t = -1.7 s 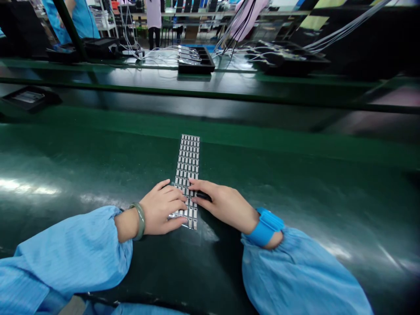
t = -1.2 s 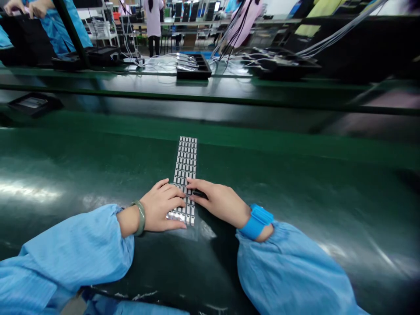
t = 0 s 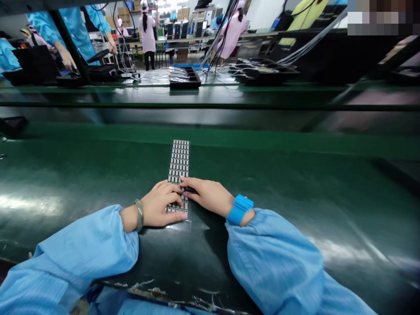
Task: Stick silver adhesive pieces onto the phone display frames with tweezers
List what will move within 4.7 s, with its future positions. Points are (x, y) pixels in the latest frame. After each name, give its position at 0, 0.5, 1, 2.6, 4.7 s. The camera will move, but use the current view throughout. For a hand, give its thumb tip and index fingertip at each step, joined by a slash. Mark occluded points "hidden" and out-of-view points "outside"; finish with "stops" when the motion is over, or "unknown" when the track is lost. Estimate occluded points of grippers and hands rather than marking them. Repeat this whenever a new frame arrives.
clear sheet of silver adhesive pieces: (178, 179) (179, 179) (179, 179) (273, 186) (273, 186)
black tweezers: (192, 191) (191, 192) (197, 197) (278, 179) (187, 221)
left hand: (184, 218)/(181, 206) (175, 205)/(177, 200) (170, 211)/(177, 196) (177, 207)/(184, 203) unknown
right hand: (186, 193)/(178, 185) (185, 194)/(179, 186) (191, 195)/(183, 188) (280, 161)/(254, 163) (162, 219)/(163, 212)

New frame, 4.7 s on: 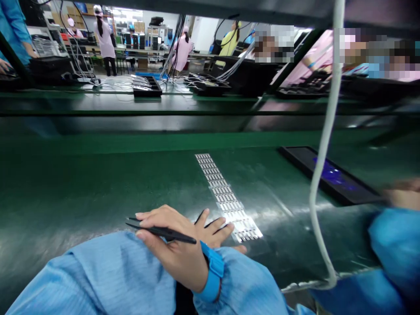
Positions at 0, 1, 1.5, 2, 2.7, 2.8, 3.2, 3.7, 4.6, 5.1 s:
black tweezers: (163, 232) (163, 268) (171, 263) (214, 195) (138, 184) (134, 182) (130, 175) (93, 167) (86, 164) (88, 160)
small silver adhesive piece: hidden hidden hidden (182, 186) (118, 191) (116, 187) (111, 182) (73, 175) (62, 173) (68, 167)
right hand: (138, 237)/(138, 230) (130, 267)/(137, 255) (142, 258)/(145, 250) (198, 190)/(200, 187) (126, 185)/(132, 180) (124, 182)/(129, 178) (116, 176)/(123, 172) (79, 167)/(86, 167) (70, 164)/(77, 162) (73, 163)/(80, 155)

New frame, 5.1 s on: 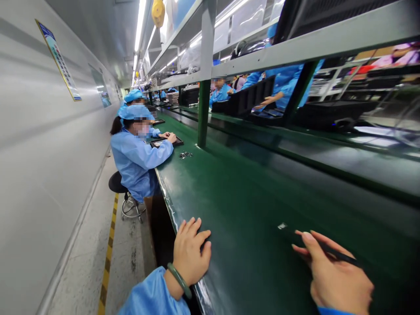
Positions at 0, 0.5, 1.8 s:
black tweezers: (322, 248) (335, 263) (303, 250)
small silver adhesive piece: (282, 226) (281, 232) (266, 228)
left hand: (206, 244)/(212, 232) (208, 247)/(215, 239) (211, 251)/(222, 248)
right hand: (300, 233)/(309, 229) (297, 238)/(335, 234) (288, 234)/(285, 235)

